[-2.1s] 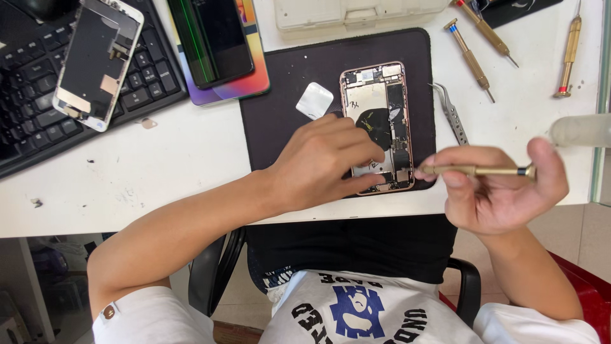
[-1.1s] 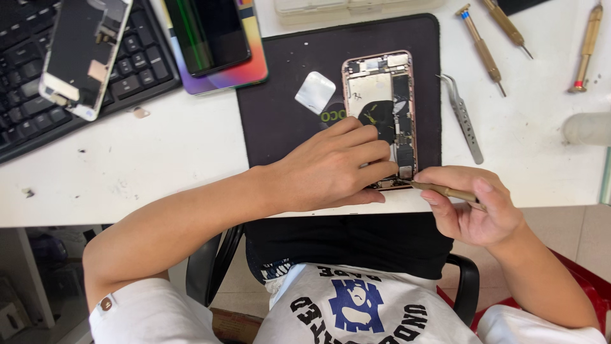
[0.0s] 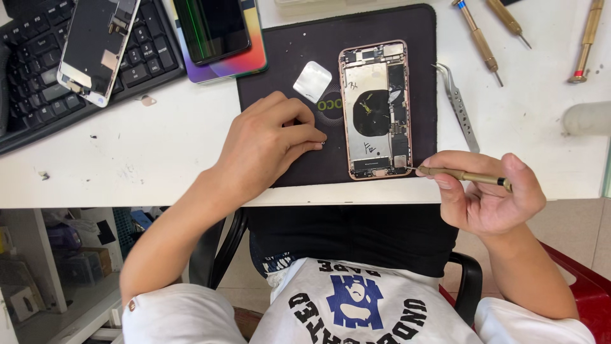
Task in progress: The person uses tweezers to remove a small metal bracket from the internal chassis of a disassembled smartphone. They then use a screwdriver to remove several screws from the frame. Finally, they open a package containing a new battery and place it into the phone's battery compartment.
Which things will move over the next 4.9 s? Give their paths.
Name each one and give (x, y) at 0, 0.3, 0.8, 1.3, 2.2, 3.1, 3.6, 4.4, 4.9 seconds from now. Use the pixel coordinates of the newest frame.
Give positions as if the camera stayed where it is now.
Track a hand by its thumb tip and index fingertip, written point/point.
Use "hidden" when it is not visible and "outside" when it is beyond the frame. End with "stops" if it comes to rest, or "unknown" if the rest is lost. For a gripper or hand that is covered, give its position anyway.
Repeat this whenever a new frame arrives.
brass screwdriver with black band: (460, 176) (460, 175) (461, 177) (465, 176) (467, 173) (436, 175) (426, 175) (405, 178) (396, 168)
left hand: (319, 148)/(320, 139) (314, 148)/(318, 135) (311, 162)/(339, 140) (350, 176)/(361, 160) (372, 186)/(389, 166) (372, 190)/(387, 166) (372, 191)/(384, 167) stops
right hand: (442, 174)/(506, 156) (442, 173)/(505, 157) (442, 178)/(509, 159) (446, 175)/(517, 158) (445, 173)/(518, 154) (411, 178)/(453, 149) (406, 179)/(442, 153) (388, 191)/(385, 184) (406, 180)/(399, 171)

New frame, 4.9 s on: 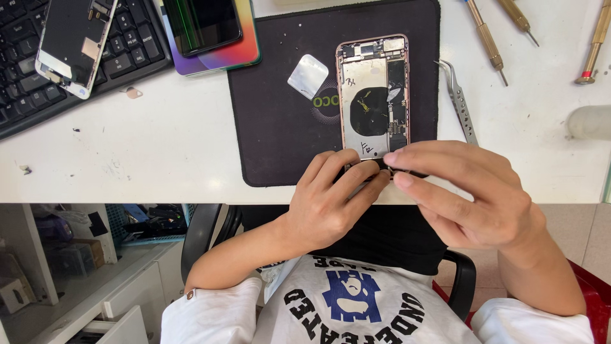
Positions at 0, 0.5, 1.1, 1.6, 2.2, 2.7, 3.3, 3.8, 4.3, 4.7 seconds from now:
brass screwdriver with black band: (401, 172) hidden hidden hidden hidden (559, 96) (352, 8) outside (470, 73) (481, 116)
left hand: (372, 193)/(383, 170) (370, 192)/(383, 170) (367, 194)/(383, 171) (364, 196)/(385, 172) (364, 196)/(385, 174) (362, 197)/(386, 173) (329, 166)/(324, 155) (327, 171)/(323, 162) (323, 167)/(318, 151) (329, 164)/(324, 149)
right hand: (410, 184)/(404, 176) (397, 184)/(399, 176) (396, 189)/(391, 181) (394, 186)/(392, 180) (393, 185)/(398, 181) (550, 116)/outside (348, 16)/outside outside (463, 78)/(525, 8) (478, 117)/(531, 73)

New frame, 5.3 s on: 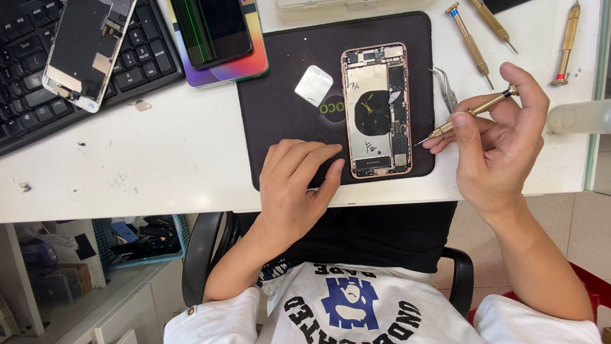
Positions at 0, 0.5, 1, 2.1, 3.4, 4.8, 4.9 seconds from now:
opened rose-gold phone chassis: (377, 111) (377, 111) (378, 112) (379, 111) (379, 110) (373, 122) (377, 113)
brass screwdriver with black band: (468, 116) (475, 123) (389, 157) (376, 164) (364, 166) (322, 32) (328, 33)
left hand: (339, 162)/(335, 147) (352, 173)/(345, 144) (360, 184)/(352, 142) (355, 191)/(359, 176) (358, 190)/(354, 179) (356, 191)/(356, 164) (349, 184)/(347, 162)
right hand: (461, 112)/(503, 75) (465, 127)/(513, 88) (383, 163)/(402, 128) (374, 169)/(360, 169) (358, 174)/(349, 169) (324, 30)/(327, 10) (330, 33)/(337, 11)

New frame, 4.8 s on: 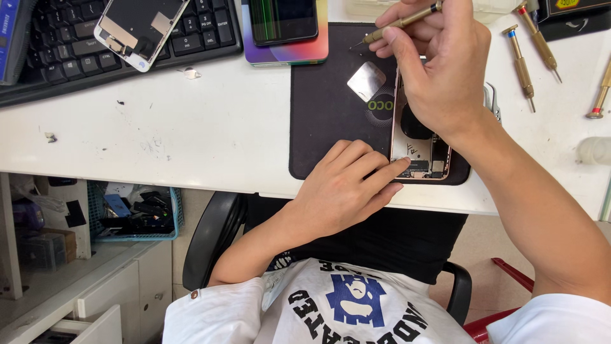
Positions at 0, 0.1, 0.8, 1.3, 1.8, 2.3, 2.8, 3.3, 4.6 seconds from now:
brass screwdriver with black band: (398, 25) (407, 26) (443, 139) (442, 140) (441, 140) (462, 149) (431, 166) (418, 166) hidden
left hand: (399, 188)/(405, 161) (394, 181)/(397, 158) (385, 156)/(380, 146) (385, 156)/(380, 147) (386, 158)/(381, 149) (386, 158)/(384, 143) (387, 158)/(391, 142) (388, 160)/(394, 142) (382, 172)/(385, 157)
right hand: (399, 24)/(411, 4) (408, 27)/(424, 5) (440, 139)/(467, 117) (436, 141)/(461, 121) (435, 140)/(459, 119) (453, 147)/(493, 118) (420, 172)/(456, 142) (417, 168)/(435, 150) (424, 170)/(410, 156)

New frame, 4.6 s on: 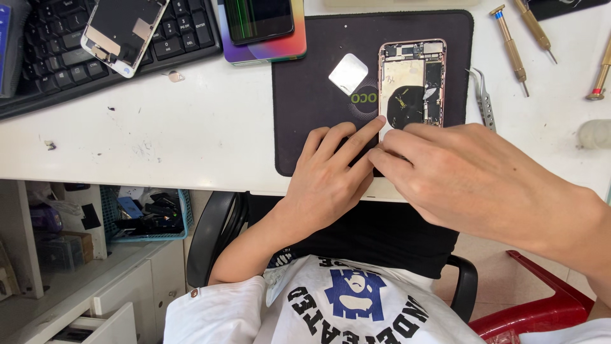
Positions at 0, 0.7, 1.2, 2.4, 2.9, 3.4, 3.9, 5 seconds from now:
brass screwdriver with black band: hidden (425, 142) (389, 18) (451, 153) (450, 152) (447, 151) (470, 168) hidden
left hand: (368, 168)/(370, 152) (364, 160)/(371, 142) (364, 161)/(373, 142) (393, 162)/(388, 152) (391, 161)/(388, 154) (392, 161)/(387, 154) (398, 175)/(393, 149) (395, 174)/(396, 149)
right hand: (408, 164)/(393, 150) (405, 157)/(405, 121) (385, 14)/(393, 12) (451, 151)/(485, 120) (449, 150)/(480, 119) (447, 149)/(474, 118) (459, 171)/(497, 151) (427, 177)/(422, 166)

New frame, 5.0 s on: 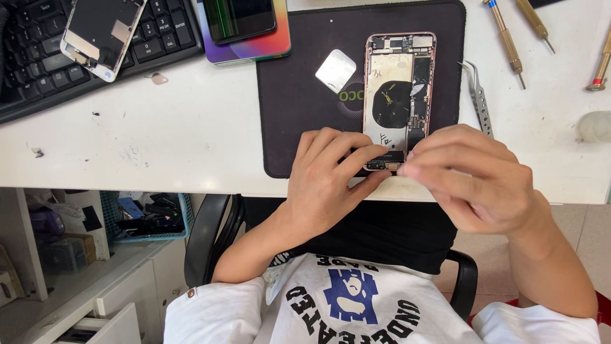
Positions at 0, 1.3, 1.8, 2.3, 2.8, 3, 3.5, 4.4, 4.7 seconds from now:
brass screwdriver with red band: (533, 19) (533, 19) outside (506, 68) outside outside outside (439, 126) (439, 126)
tiny silver screw: (331, 21) (331, 21) (331, 21) (331, 21) (331, 21) (331, 21) (338, 24) (383, 152) (383, 152)
left hand: (386, 174)/(384, 148) (385, 173)/(381, 151) (386, 172)/(382, 150) (385, 174)/(381, 153) (384, 172)/(379, 151) (384, 172)/(380, 151) (384, 171)/(379, 150) (382, 158)/(375, 153) (383, 158)/(373, 156)
right hand: (417, 177)/(409, 167) (496, 45)/(510, 42) (538, 22)/(539, 12) (501, 31)/(501, 33) outside outside outside (426, 125)/(468, 76) (428, 124)/(470, 77)

